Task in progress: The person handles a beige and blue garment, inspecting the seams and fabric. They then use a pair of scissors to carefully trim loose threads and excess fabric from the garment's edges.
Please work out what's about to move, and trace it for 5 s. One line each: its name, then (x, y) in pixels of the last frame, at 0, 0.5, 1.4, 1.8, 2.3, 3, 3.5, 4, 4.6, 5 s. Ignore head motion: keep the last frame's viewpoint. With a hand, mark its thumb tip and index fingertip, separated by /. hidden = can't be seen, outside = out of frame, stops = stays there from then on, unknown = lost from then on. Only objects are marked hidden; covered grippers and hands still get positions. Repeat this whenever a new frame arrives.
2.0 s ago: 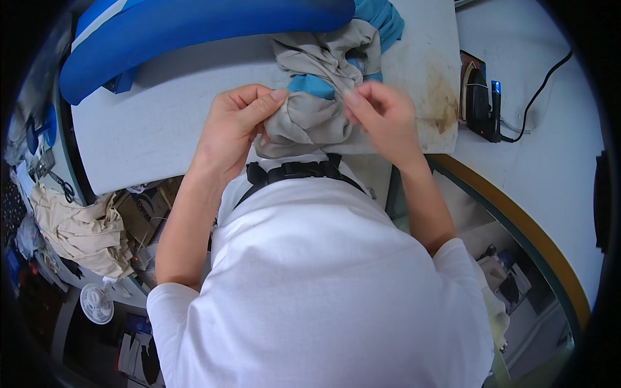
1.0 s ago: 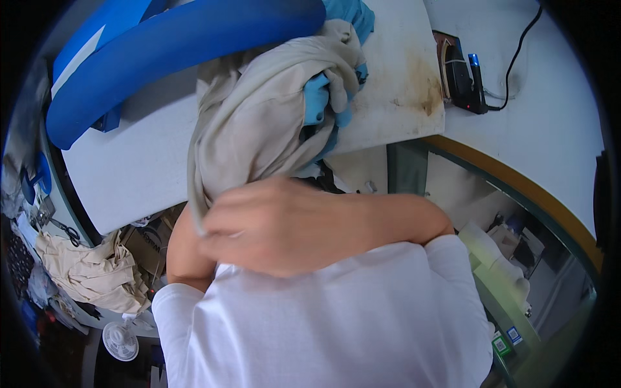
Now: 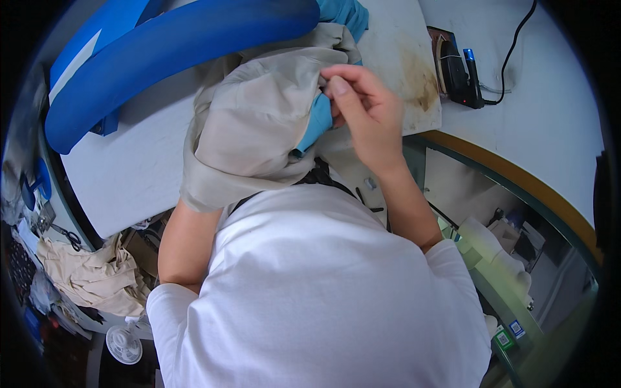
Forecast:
beige and blue garment: (270, 112) (266, 113) (255, 107) (253, 112) (265, 113) (270, 115) (268, 108) stops
left hand: (276, 87)/(288, 80) (268, 78)/(280, 68) (248, 63)/(263, 45) (248, 64)/(264, 44) (262, 88)/(275, 63) (226, 103)/(234, 85) (205, 126)/(250, 110) (272, 125)/(272, 106) (277, 129)/(276, 112) (283, 130)/(272, 103)
right hand: (331, 84)/(322, 79) (331, 92)/(318, 82) (333, 113)/(333, 101) (331, 106)/(327, 100) (329, 103)/(325, 96) (317, 107)/(313, 107) (300, 110)/(297, 113) (299, 120)/(297, 125) stops

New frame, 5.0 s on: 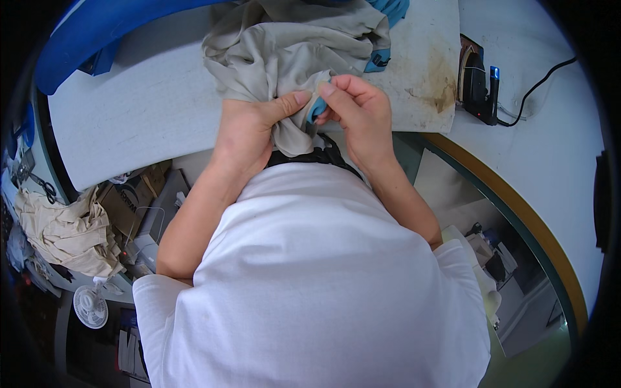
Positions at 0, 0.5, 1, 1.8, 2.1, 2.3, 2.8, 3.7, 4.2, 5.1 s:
beige and blue garment: (296, 63) (293, 63) (292, 65) (391, 13) (465, 0) outside outside (423, 24) (439, 42) (399, 50)
left hand: (306, 93)/(297, 61) (299, 93)/(293, 67) (295, 97)/(289, 67) (422, 32)/(417, 19) outside outside (395, 58)/(388, 33) (397, 45)/(400, 37) (395, 43)/(404, 36) (373, 47)/(382, 40)
right hand: (325, 85)/(318, 89) (325, 81)/(317, 83) (329, 85)/(322, 86) (470, 67)/(464, 59) (524, 65)/(526, 53) (449, 10)/(445, 6) (454, 33)/(442, 22) (392, 75)/(422, 60) (463, 94)/(471, 80) (381, 115)/(385, 105)

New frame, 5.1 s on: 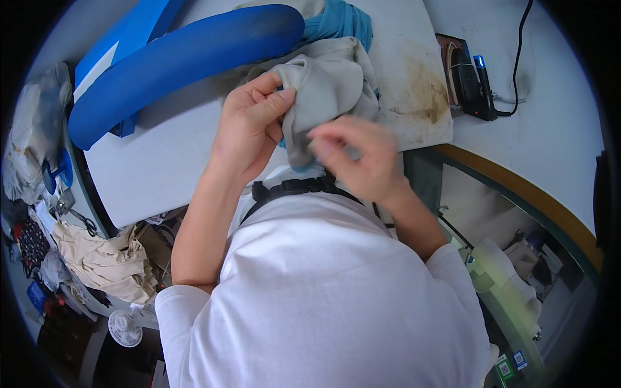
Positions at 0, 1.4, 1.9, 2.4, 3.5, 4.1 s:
beige and blue garment: (320, 82) (287, 90) (289, 86) (294, 101) (250, 141) (236, 128)
left hand: (292, 91)/(307, 80) (279, 143)/(279, 130) (282, 124)/(281, 124) (265, 120)/(269, 125) (296, 145)/(297, 118) (217, 134)/(230, 114)
right hand: (316, 146)/(320, 136) (303, 127)/(304, 124) (298, 116)/(298, 115) (342, 126)/(330, 131) (274, 129)/(273, 110) (301, 96)/(290, 66)

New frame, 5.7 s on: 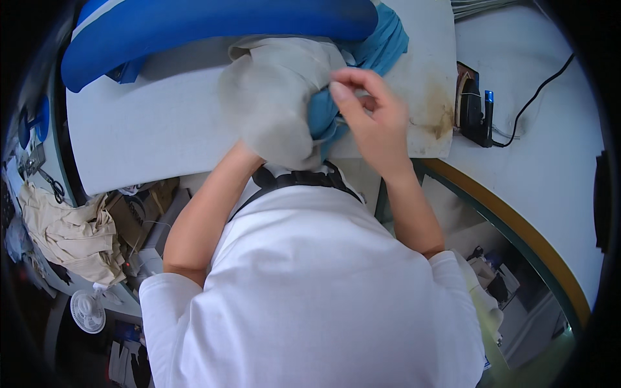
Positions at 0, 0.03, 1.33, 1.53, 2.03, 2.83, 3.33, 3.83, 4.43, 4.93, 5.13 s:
beige and blue garment: (296, 95) (295, 95) (243, 132) (273, 99) (286, 120) (249, 142) (265, 121) (278, 128) (290, 123) (296, 124) (299, 128)
left hand: (308, 102)/(313, 78) (308, 107)/(312, 83) (91, 223)/(82, 186) (189, 173)/(188, 174) (240, 172)/(235, 178) (237, 122)/(227, 93) (258, 148)/(219, 94) (174, 152)/(185, 139) (247, 122)/(258, 111) (266, 131)/(260, 111) (275, 137)/(273, 122)
right hand: (314, 111)/(315, 90) (315, 101)/(321, 80) (454, 67)/(436, 45) (447, 70)/(429, 59) (413, 116)/(417, 109) (253, 292)/(229, 290) (294, 73)/(298, 86) (297, 79)/(297, 101) (303, 76)/(293, 93) (296, 82)/(281, 104) (291, 93)/(278, 117)

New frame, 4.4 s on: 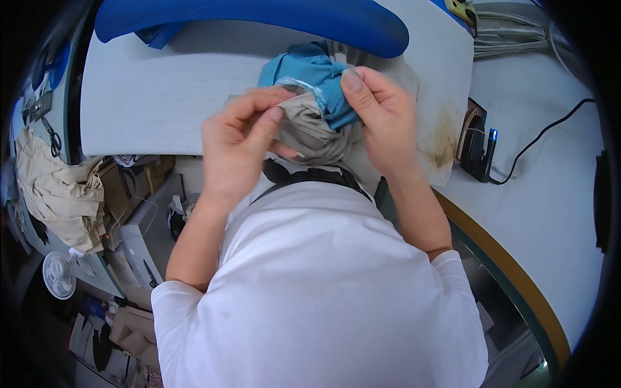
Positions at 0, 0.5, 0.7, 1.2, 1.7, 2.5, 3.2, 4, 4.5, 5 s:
beige and blue garment: (320, 116) (325, 120) (325, 125) (332, 101) (338, 106) (332, 107) (334, 108) (330, 111) stops
left hand: (278, 106)/(290, 99) (297, 118)/(295, 98) (302, 127)/(303, 113) (300, 124)/(303, 134) (302, 122)/(305, 133) (300, 124)/(304, 131) (307, 130)/(305, 132) (295, 140)/(293, 132) (289, 140)/(289, 138) (287, 138)/(290, 140)
right hand: (346, 75)/(329, 90) (333, 81)/(313, 98) (325, 90)/(306, 110) (316, 118)/(302, 121) (339, 145)/(339, 133) (336, 135)/(341, 136) (331, 138)/(334, 135) (333, 138)/(333, 134) (333, 140)/(334, 135) (326, 146)/(328, 145)

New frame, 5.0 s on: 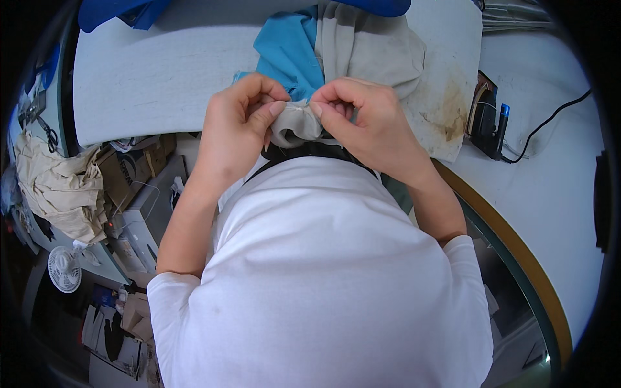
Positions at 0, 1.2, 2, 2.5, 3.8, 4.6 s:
beige and blue garment: (325, 73) (376, 72) (388, 68) (379, 75) (333, 324) (380, 329)
left hand: (277, 102)/(280, 105) (309, 106)/(303, 114) (354, 88)/(347, 96) (342, 100)/(337, 110) (334, 362)/(334, 359) (389, 332)/(389, 332)
right hand: (321, 108)/(324, 107) (332, 108)/(334, 106) (497, 135)/(500, 133) (483, 138)/(504, 134) (307, 296)/(320, 302) (376, 326)/(380, 320)

